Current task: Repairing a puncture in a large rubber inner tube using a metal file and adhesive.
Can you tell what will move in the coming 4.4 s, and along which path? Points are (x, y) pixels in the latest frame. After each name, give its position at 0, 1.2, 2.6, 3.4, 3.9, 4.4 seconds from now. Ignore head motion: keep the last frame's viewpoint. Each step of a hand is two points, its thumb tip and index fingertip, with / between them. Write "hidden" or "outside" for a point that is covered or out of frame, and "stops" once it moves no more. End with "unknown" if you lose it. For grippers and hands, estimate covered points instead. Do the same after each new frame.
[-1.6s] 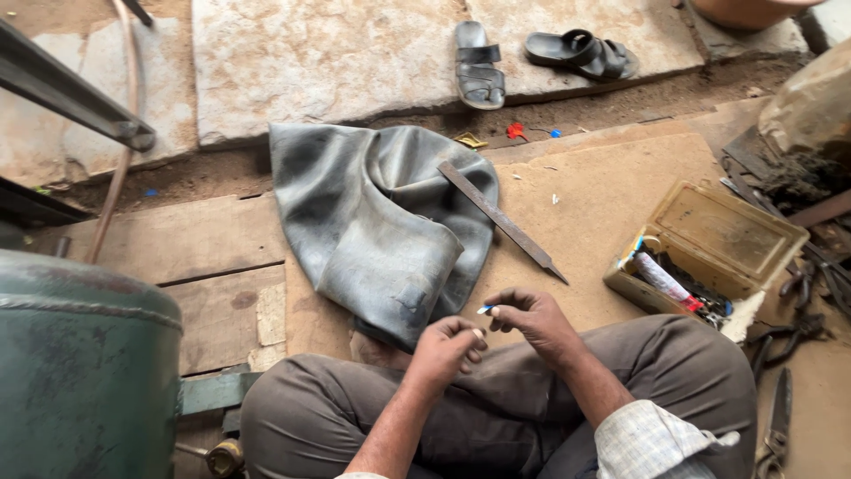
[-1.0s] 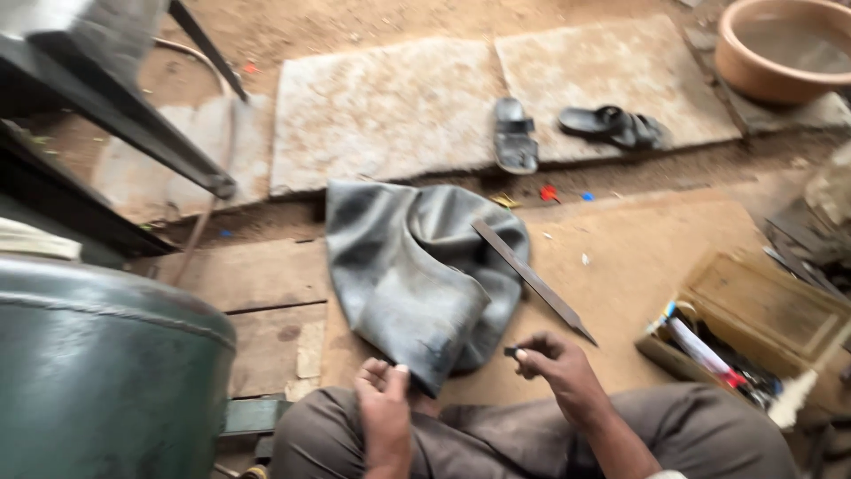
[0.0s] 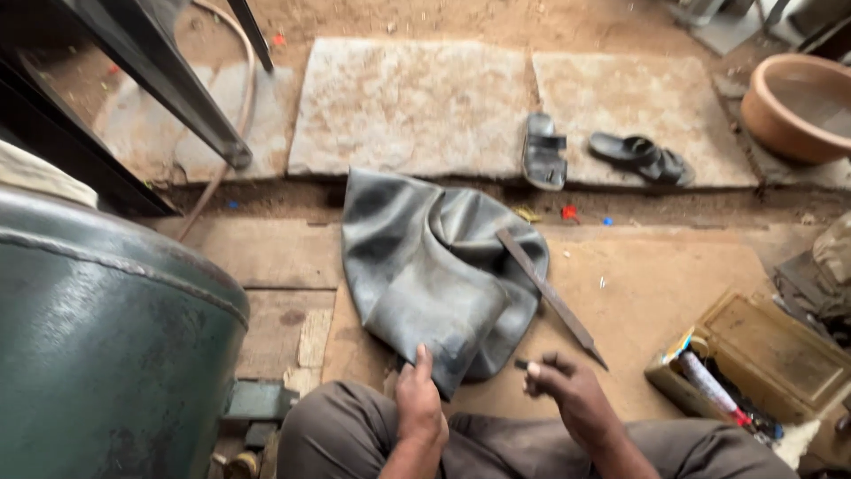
small black rubber patch: (521, 365) (476, 361) stops
left hand: (417, 347)/(435, 348) (439, 344)/(457, 343) (443, 343)/(453, 338) (467, 353)/(469, 349) stops
right hand: (535, 370)/(530, 372) (486, 366)/(483, 367) (482, 361)/(483, 367) (482, 360)/(483, 366) (479, 368)/(484, 368) (483, 361)/(487, 364)

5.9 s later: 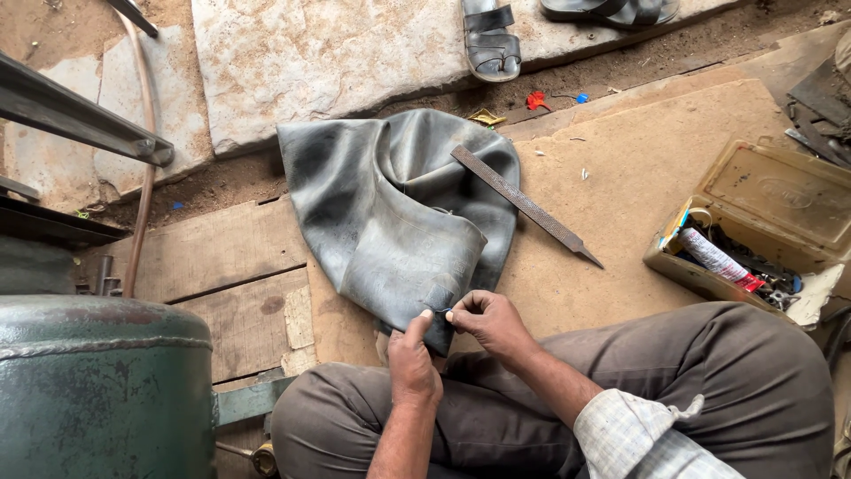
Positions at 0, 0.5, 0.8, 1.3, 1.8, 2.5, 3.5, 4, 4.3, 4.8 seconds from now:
small blue patch backing film: (445, 311) (441, 314) (439, 312) (443, 308) (448, 307) (454, 306) (573, 159) stops
left hand: (426, 312)/(432, 304) (435, 314)/(426, 297) (430, 312)/(426, 302) (412, 303)/(424, 297) (412, 302)/(428, 301) (407, 302)/(425, 304) (447, 313)/(430, 296) (320, 226)/(305, 215) (305, 233)/(287, 223) (314, 225)/(295, 218)
right hand: (449, 315)/(454, 319) (445, 316)/(448, 320) (446, 314)/(449, 317) (448, 314)/(453, 307) (445, 315)/(454, 311) (450, 312)/(453, 315) (603, 223)/(609, 206) (530, 260)/(533, 247) (500, 281)/(512, 253) (545, 247)/(559, 228)

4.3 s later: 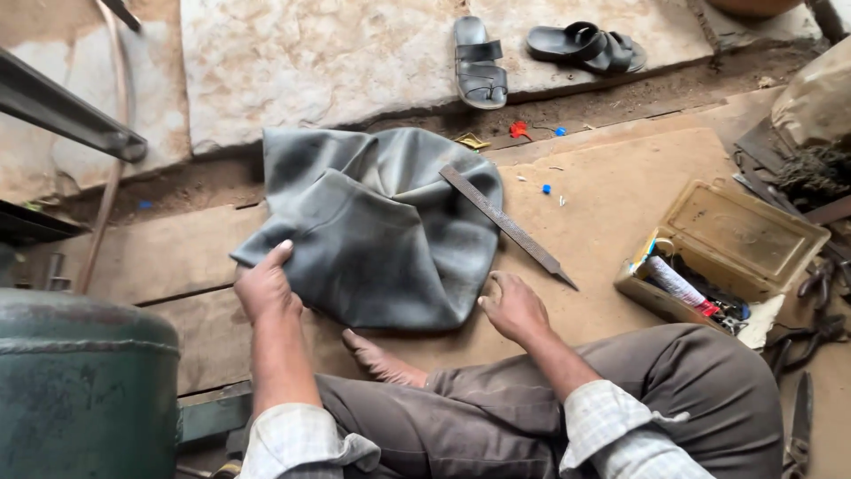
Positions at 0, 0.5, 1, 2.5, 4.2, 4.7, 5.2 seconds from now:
grey rubber inner tube: (376, 229) (373, 235) (375, 238) (429, 217) stops
flat metal file: (508, 226) (514, 234) (606, 250) (597, 252) stops
left hand: (288, 244)/(269, 233) (299, 236)/(278, 228) (291, 230)/(275, 226) (442, 286)/(456, 299) (471, 300)/(452, 262) (474, 298)/(450, 265) (467, 286)/(445, 256)
right hand: (482, 301)/(493, 274) (524, 269)/(537, 252) (562, 274)/(599, 263) (537, 232)/(526, 217) (847, 282)/(850, 272) unknown

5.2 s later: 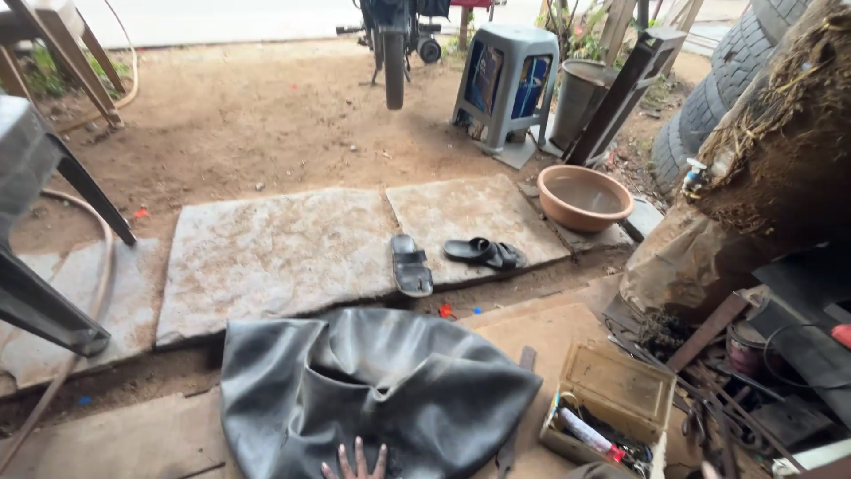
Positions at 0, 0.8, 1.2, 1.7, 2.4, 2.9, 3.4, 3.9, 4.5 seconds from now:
metal tyre lever rod: hidden (420, 395) (401, 413) (403, 404) (406, 420) (405, 409) (411, 413) (415, 421) (411, 412)
left hand: (402, 453)/(381, 421) (407, 470)/(376, 432) stops
right hand: (692, 437)/(696, 460) (413, 363)/(415, 397) (385, 390)/(394, 413) (398, 377)/(405, 410) (396, 390)/(406, 421) (405, 381)/(411, 410) (406, 384)/(417, 416) (403, 401)/(409, 426) (405, 392)/(412, 422)

